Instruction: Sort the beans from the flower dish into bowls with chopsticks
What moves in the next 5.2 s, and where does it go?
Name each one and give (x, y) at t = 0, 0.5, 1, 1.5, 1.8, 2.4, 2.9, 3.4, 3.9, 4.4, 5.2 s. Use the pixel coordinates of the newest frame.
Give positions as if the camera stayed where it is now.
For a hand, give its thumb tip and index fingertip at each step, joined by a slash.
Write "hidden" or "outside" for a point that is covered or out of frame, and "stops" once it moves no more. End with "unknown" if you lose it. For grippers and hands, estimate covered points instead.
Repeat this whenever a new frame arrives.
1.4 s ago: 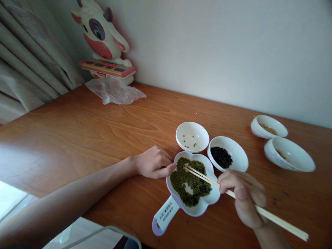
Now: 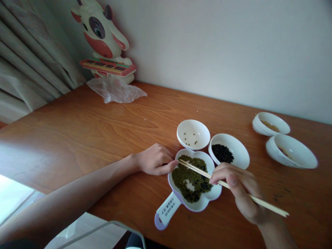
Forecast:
pair of wooden chopsticks: (226, 185) (234, 185) (233, 179) (249, 185) (242, 187) (241, 188) (240, 189) (237, 185) stops
right hand: (228, 178)/(215, 186) (257, 185)/(219, 183) (219, 177)/(221, 182) (254, 166)/(233, 176) (245, 171)/(233, 191) (251, 174)/(230, 194) (260, 179)/(230, 193) (238, 173)/(227, 187) (244, 175)/(225, 186) (247, 175)/(226, 187) (260, 180)/(225, 186)

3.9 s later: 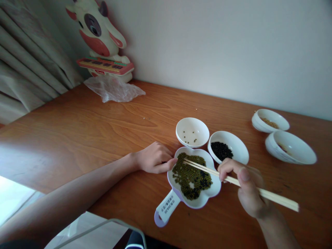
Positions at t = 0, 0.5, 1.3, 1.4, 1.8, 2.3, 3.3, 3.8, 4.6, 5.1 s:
pair of wooden chopsticks: (235, 182) (235, 181) (235, 182) (234, 182) (235, 181) (246, 184) (236, 184) (233, 183) (240, 189) (251, 179)
right hand: (242, 171)/(224, 183) (246, 172)/(224, 183) (258, 176)/(223, 183) (256, 175)/(223, 183) (245, 168)/(222, 182) (299, 190)/(239, 185) (265, 179)/(224, 186) (261, 178)/(219, 183) (281, 194)/(226, 191) (324, 209)/(247, 180)

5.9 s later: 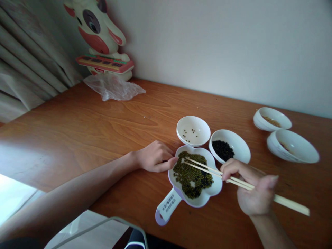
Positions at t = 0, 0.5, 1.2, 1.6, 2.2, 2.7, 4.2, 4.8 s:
pair of wooden chopsticks: (240, 183) (236, 181) (239, 180) (237, 181) (239, 181) (238, 180) (241, 188) (249, 172)
right hand: (280, 182)/(226, 184) (257, 172)/(221, 182) (277, 175)/(226, 181) (266, 172)/(224, 182) (269, 172)/(225, 180) (267, 172)/(224, 181) (266, 180)/(227, 186) (296, 181)/(243, 171)

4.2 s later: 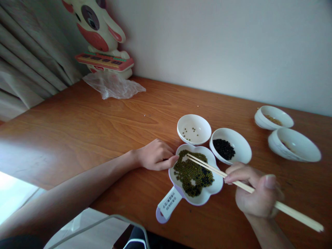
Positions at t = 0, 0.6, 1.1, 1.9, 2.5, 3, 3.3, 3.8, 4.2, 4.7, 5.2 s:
pair of wooden chopsticks: (243, 186) (250, 170) (252, 159) (256, 155) (250, 163) (234, 178) (232, 187) (242, 191) (238, 186) (241, 185) (236, 186)
right hand: (268, 178)/(228, 184) (298, 179)/(244, 169) (261, 158)/(245, 156) (265, 153)/(245, 154) (248, 160)/(227, 162) (222, 173)/(213, 177) (221, 176)/(214, 187) (249, 184)/(221, 194) (236, 175)/(220, 187) (244, 175)/(222, 184) (234, 176)/(218, 187)

